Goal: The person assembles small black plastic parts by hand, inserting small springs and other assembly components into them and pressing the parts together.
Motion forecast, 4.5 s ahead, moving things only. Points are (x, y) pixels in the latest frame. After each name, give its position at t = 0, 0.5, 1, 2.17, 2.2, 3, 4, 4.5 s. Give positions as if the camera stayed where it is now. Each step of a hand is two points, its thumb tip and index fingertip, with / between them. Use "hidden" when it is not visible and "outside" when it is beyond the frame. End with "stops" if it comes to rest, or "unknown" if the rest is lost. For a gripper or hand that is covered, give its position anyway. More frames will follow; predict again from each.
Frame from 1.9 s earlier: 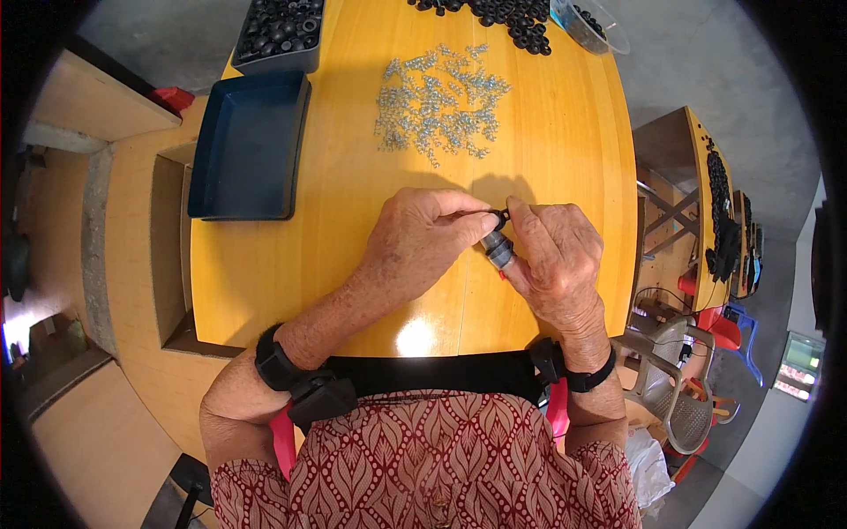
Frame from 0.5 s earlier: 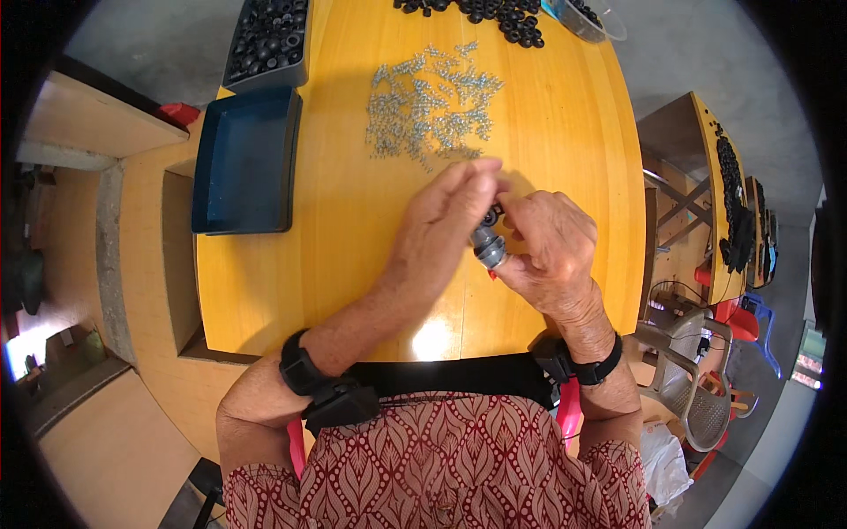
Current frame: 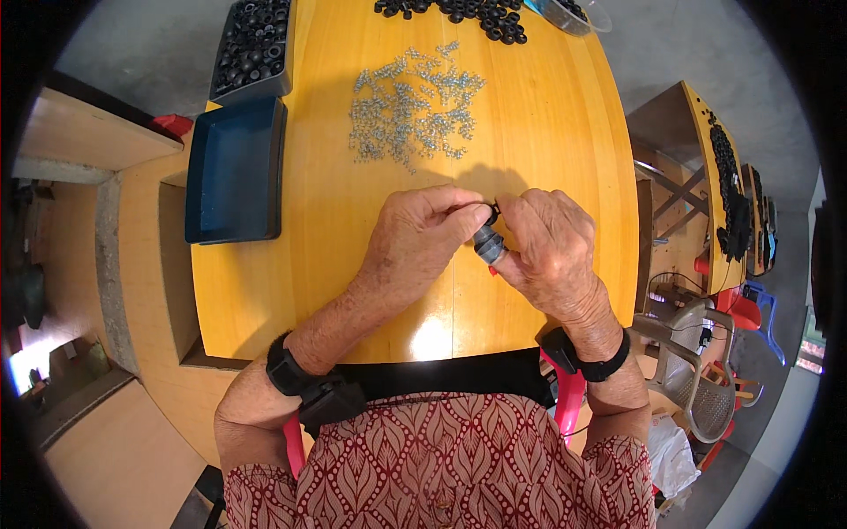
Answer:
black round plastic cap: (491, 213) (485, 207) (488, 210) (485, 204) (492, 198) (477, 206) (466, 187) (462, 185)
small black plastic insert: (498, 208) (499, 204) (500, 201) (498, 197) (505, 190) (489, 199) (481, 198) (478, 198)
left hand: (480, 212)/(483, 215) (480, 209)/(487, 205) (471, 183)/(480, 189) (470, 149)/(500, 164) (475, 163)/(498, 171) (472, 217)/(480, 197) (464, 208)/(462, 181) (457, 202)/(455, 173)
right hand: (487, 235)/(508, 221) (483, 227)/(498, 195) (492, 227)/(509, 203) (480, 221)/(495, 198) (485, 215)/(502, 190) (508, 226)/(497, 184) (489, 217)/(487, 207) (489, 220)/(484, 190)

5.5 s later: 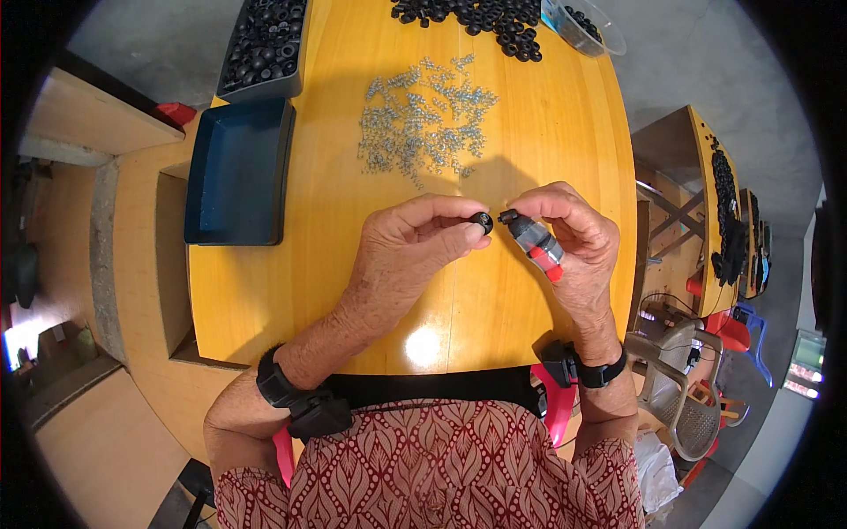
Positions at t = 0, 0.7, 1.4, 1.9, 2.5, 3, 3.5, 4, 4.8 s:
black round plastic cap: (480, 222) (483, 228) (486, 231) (489, 237) (485, 232) (480, 229) (493, 238) (485, 232) (486, 242)
small black plastic insert: (508, 216) (511, 227) (516, 228) (503, 232) (493, 227) (497, 227) (502, 228) (494, 225) hidden
left hand: (471, 233)/(478, 208) (475, 237)/(483, 217) (477, 239)/(488, 218) (480, 246)/(490, 224) (476, 240)/(484, 225) (478, 234)/(484, 230) (476, 227)/(483, 225) (482, 235)/(488, 231) (482, 250)/(486, 244)
right hand: (514, 237)/(518, 214) (518, 248)/(521, 219) (524, 245)/(529, 222) (520, 251)/(516, 223) (494, 261)/(501, 223) (484, 258)/(495, 219) (494, 252)/(507, 210) (488, 252)/(502, 207) (487, 262)/(502, 227)

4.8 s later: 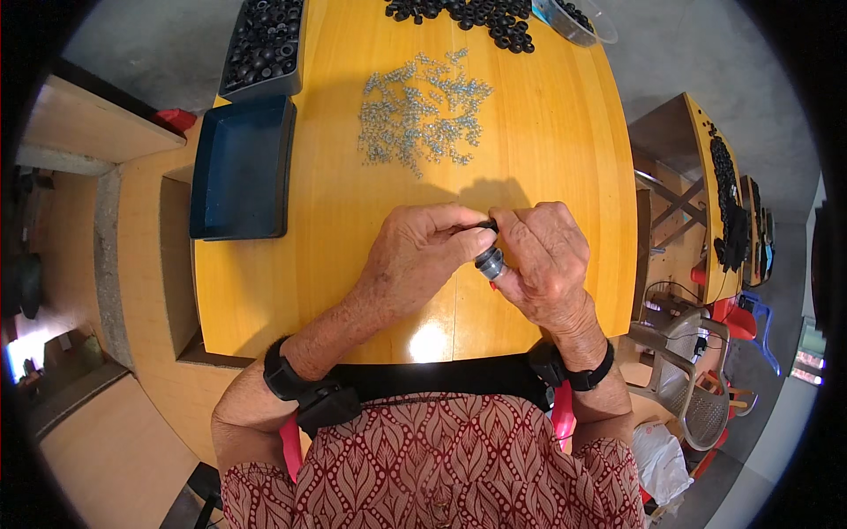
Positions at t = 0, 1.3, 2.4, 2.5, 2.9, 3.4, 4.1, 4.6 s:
black round plastic cap: (487, 229) (442, 192) (498, 31) (460, 9) hidden hidden hidden hidden
left hand: (483, 236)/(487, 231) (447, 204)/(446, 167) (366, 227)/(385, 207) (387, 216)/(405, 201) (399, 184)/(417, 177) (385, 143)/(394, 125) (386, 157)/(400, 155) (388, 158)/(404, 154)
right hand: (488, 249)/(502, 213) (465, 210)/(454, 160) (515, 48)/(507, 32) (487, 24)/(480, 11) (449, 31)/(440, 19) (431, 156)/(395, 113) (467, 61)/(457, 45) (456, 59)/(457, 51)

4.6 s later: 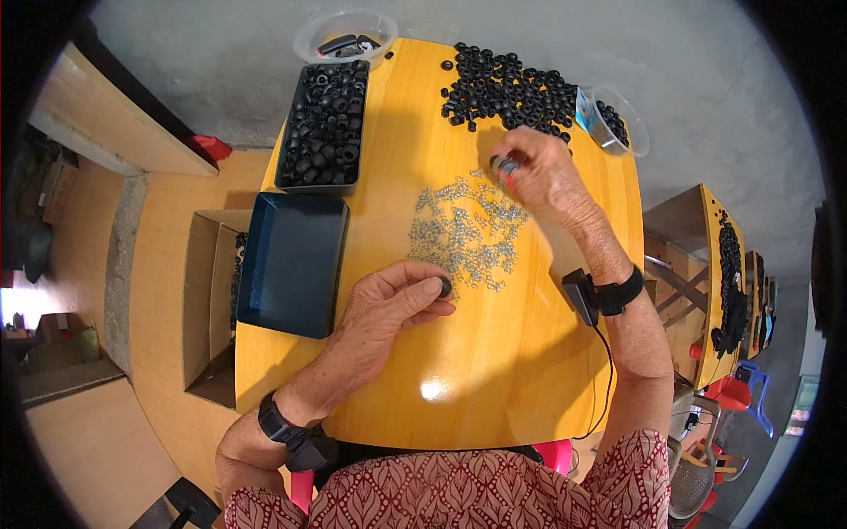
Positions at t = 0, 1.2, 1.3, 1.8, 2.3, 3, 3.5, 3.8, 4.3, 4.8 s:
black round plastic cap: (443, 286) (442, 287) (441, 286) (449, 293) (492, 339) (498, 339) (498, 342) (494, 336) (489, 336) (487, 336)
small metal spring: hidden hidden hidden (535, 227) (520, 337) (507, 358) hidden hidden hidden hidden
left hand: (432, 282)/(446, 276) (433, 282)/(445, 278) (432, 283)/(445, 277) (444, 301)/(450, 281) (483, 350)/(493, 326) (483, 340)/(495, 326) (485, 348)/(493, 331) (481, 341)/(490, 327) (478, 336)/(489, 331) (474, 338)/(486, 331)
right hand: (499, 171)/(501, 162) (546, 240)/(539, 221) (549, 244)/(545, 222) (550, 241)/(545, 228) (529, 351)/(530, 336) (518, 374)/(521, 359) (517, 355)/(521, 344) (510, 357)/(512, 343) (505, 360)/(505, 341) (503, 371)/(505, 345)

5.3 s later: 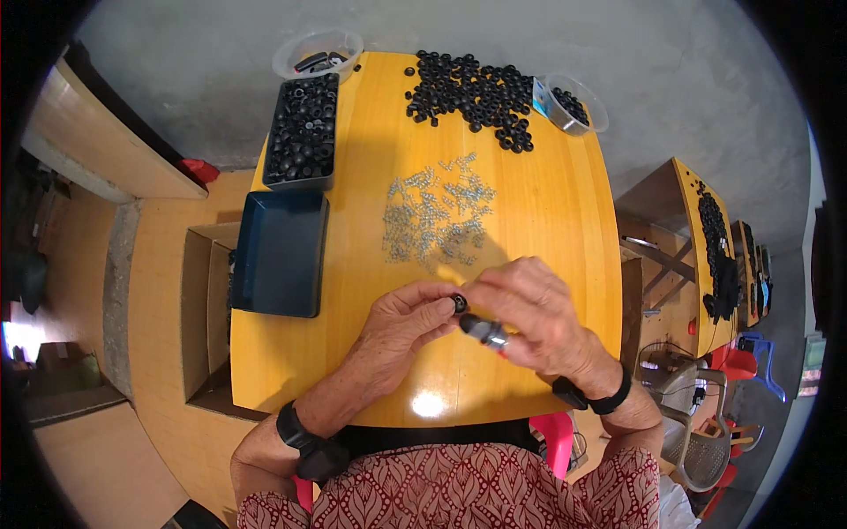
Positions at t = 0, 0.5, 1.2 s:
black round plastic cap: (458, 304) (457, 306) (428, 268)
left hand: (443, 302)/(453, 290) (448, 309)/(455, 296) (422, 274)/(426, 260)
right hand: (492, 317)/(478, 285) (450, 124)/(452, 111) (473, 275)/(462, 251)

